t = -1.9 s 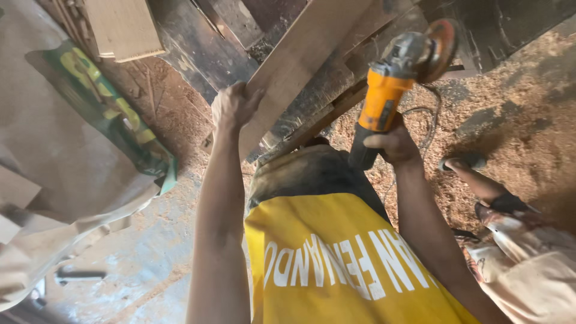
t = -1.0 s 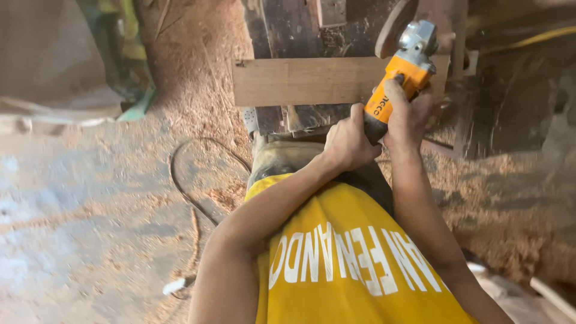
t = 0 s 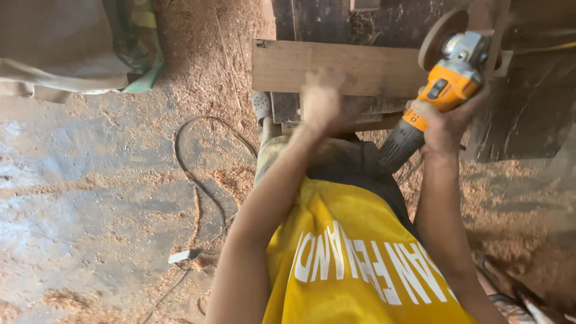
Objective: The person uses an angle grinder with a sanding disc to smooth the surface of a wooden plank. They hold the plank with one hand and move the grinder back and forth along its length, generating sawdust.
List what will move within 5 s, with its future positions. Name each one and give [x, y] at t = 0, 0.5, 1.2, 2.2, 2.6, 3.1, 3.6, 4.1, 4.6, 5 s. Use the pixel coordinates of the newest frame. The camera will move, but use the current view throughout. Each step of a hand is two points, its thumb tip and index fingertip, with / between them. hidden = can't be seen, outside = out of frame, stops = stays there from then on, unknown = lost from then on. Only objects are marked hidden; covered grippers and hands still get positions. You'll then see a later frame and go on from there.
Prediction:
orange angle grinder with sanding disc: [443, 90] [472, 90] [399, 83] [403, 71] [370, 73] [463, 83] [422, 86] [424, 98] [469, 87] [387, 98]
long light wooden plank: [360, 70] [367, 65] [367, 61] [363, 61] [386, 54] [401, 56] [392, 54] [394, 52] [397, 47] [402, 47]
left hand: [361, 96]/[350, 75] [282, 75]/[250, 65] [312, 70]/[290, 40] [306, 72]/[295, 41] [302, 68]/[302, 46] [302, 68]/[302, 46] [305, 61]/[308, 39] stops
right hand: [421, 103]/[472, 71] [448, 104]/[508, 64] [389, 102]/[427, 61] [385, 87]/[431, 52] [362, 94]/[400, 50] [440, 93]/[496, 69] [405, 97]/[457, 69] [406, 112]/[456, 84] [447, 94]/[498, 86] [372, 118]/[417, 79]

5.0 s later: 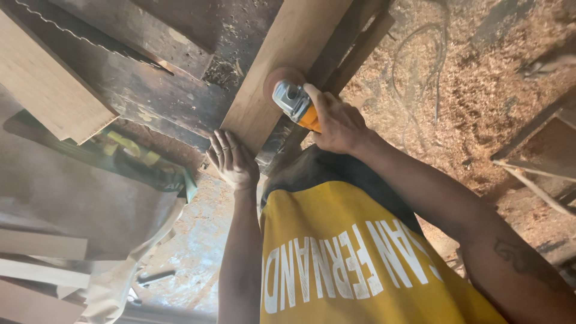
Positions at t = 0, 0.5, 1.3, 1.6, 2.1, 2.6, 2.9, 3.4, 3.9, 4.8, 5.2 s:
orange angle grinder with sanding disc: [307, 114] [394, 14] [392, 12] [341, 67] [287, 86] outside [312, 59] outside outside outside outside
long light wooden plank: [284, 63] [285, 61] [266, 66] [258, 68] [257, 57] [260, 54] [260, 50] [263, 49] [260, 44] [260, 51] [260, 55]
left hand: [239, 144]/[226, 130] [239, 144]/[227, 130] [245, 143]/[219, 131] [243, 144]/[210, 123] [243, 132]/[198, 116] [244, 136]/[201, 116] stops
right hand: [316, 133]/[310, 83] [381, 37]/outside [383, 40]/outside [340, 88]/[346, 31] [298, 101]/[284, 50] [351, 5]/outside [321, 76]/[317, 14] [358, 6]/outside [349, 21]/outside [331, 9]/outside [326, 13]/outside

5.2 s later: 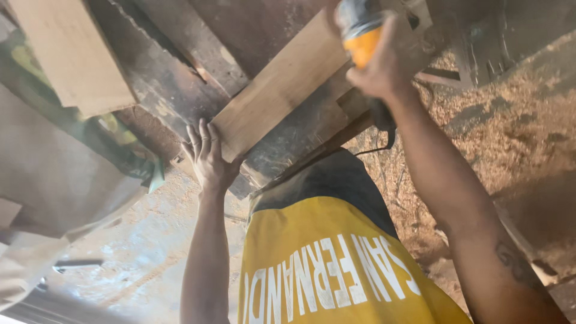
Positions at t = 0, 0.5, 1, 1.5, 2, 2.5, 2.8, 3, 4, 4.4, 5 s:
orange angle grinder with sanding disc: [364, 45] [298, 125] [325, 91] [289, 113] [291, 92] [358, 33] [300, 109] [284, 135] [412, 100] [419, 90] [405, 102]
long light wooden plank: [284, 83] [270, 96] [255, 100] [249, 107] [250, 106] [254, 101] [256, 103] [255, 103] [259, 80] [271, 59] [257, 123]
left hand: [246, 152]/[209, 122] [220, 147]/[203, 127] [230, 165]/[203, 132] [230, 169]/[200, 133] [228, 169]/[198, 133] [231, 170]/[200, 135] [230, 171]/[200, 135] [229, 170]/[199, 134] [274, 76]/[269, 30] [303, 76]/[252, 29] [226, 123]/[237, 145]
right hand: [354, 66]/[386, 9] [302, 141]/[302, 96] [324, 105]/[329, 62] [294, 126]/[285, 85] [294, 113]/[300, 66] [351, 58]/[375, 4] [305, 127]/[305, 79] [290, 149]/[279, 109] [392, 110]/[425, 86] [397, 101]/[429, 74] [384, 110]/[404, 81]

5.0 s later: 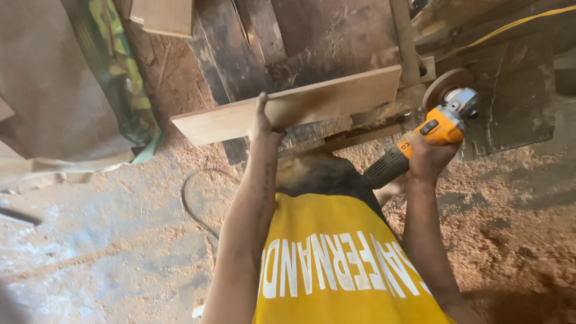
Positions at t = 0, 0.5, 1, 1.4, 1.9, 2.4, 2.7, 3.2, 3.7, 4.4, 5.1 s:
orange angle grinder with sanding disc: [435, 131] [407, 119] [372, 114] [320, 114] [358, 102] [427, 77] [366, 94] [388, 81] [367, 80] [409, 63] [344, 78]
long light wooden plank: [292, 105] [305, 95] [302, 78] [305, 77] [309, 75] [320, 71] [316, 70] [317, 71] [315, 73] [320, 73] [311, 79]
left hand: [268, 91]/[264, 119] [282, 127]/[263, 86] [274, 124]/[256, 78] [261, 130]/[235, 91] [262, 133]/[238, 96] [260, 128]/[243, 95] [262, 127]/[242, 95] [259, 127]/[243, 98] [256, 129]/[243, 99] [258, 131]/[244, 102] [256, 132]/[243, 104]
right hand: [413, 131]/[440, 113] [388, 129]/[407, 108] [355, 128]/[375, 103] [318, 130]/[332, 87] [352, 118]/[371, 80] [411, 89]/[454, 61] [360, 108]/[388, 71] [379, 97]/[406, 58] [358, 97]/[387, 58] [397, 76]/[432, 40] [343, 96]/[359, 53]

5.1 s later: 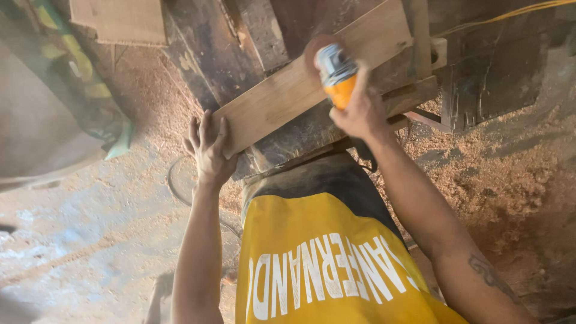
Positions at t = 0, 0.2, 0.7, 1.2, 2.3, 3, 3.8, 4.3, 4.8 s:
orange angle grinder with sanding disc: [341, 89] [398, 67] [441, 106] [318, 134] [363, 89] [325, 112] [356, 101] [332, 121] [408, 90]
long light wooden plank: [301, 86] [303, 88] [305, 97] [303, 96] [311, 94] [291, 96] [295, 96] stops
left hand: [244, 149]/[227, 120] [239, 150]/[229, 122] [264, 126]/[243, 96] [246, 118]/[238, 96] [247, 124]/[238, 103] [239, 124]/[231, 103] [240, 121]/[234, 101] [212, 135]/[202, 119] [212, 137]/[174, 127]
right hand: [339, 108]/[358, 63] [383, 84]/[422, 42] [419, 116]/[467, 90] [322, 149]/[333, 106] [357, 104]/[388, 63] [320, 125]/[340, 80] [347, 116]/[374, 76] [330, 136]/[347, 96] [395, 103]/[428, 72]

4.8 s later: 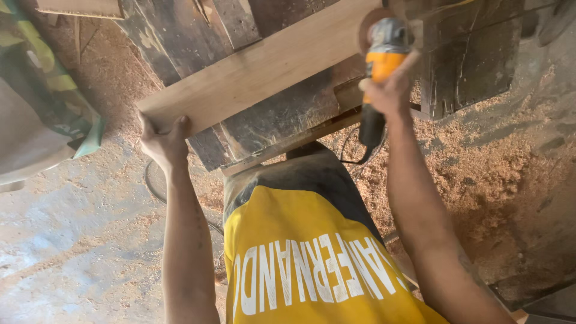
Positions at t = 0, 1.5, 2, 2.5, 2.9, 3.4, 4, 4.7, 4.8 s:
orange angle grinder with sanding disc: [384, 67] [206, 146] [215, 158] [322, 134] [292, 121] [191, 127] [305, 79] hidden hidden
long light wooden plank: [265, 67] [229, 68] [255, 62] [248, 69] [249, 73] [237, 71] [253, 76] [282, 105] [272, 106]
left hand: [182, 121]/[140, 111] [81, 97]/[147, 93] [56, 93]/[130, 82] [169, 97]/[146, 79] [185, 138]/[177, 136] [189, 139]/[181, 133] [191, 144]/[187, 139] [211, 131]/[192, 116] [222, 123]/[207, 100]
right hand: [372, 81]/[404, 47] [216, 159]/[199, 121] [223, 171]/[211, 131] [305, 152]/[331, 116] [285, 138]/[300, 96] [202, 143]/[183, 98] [298, 97]/[318, 52] [211, 71]/[223, 31] [155, 123]/[153, 84]

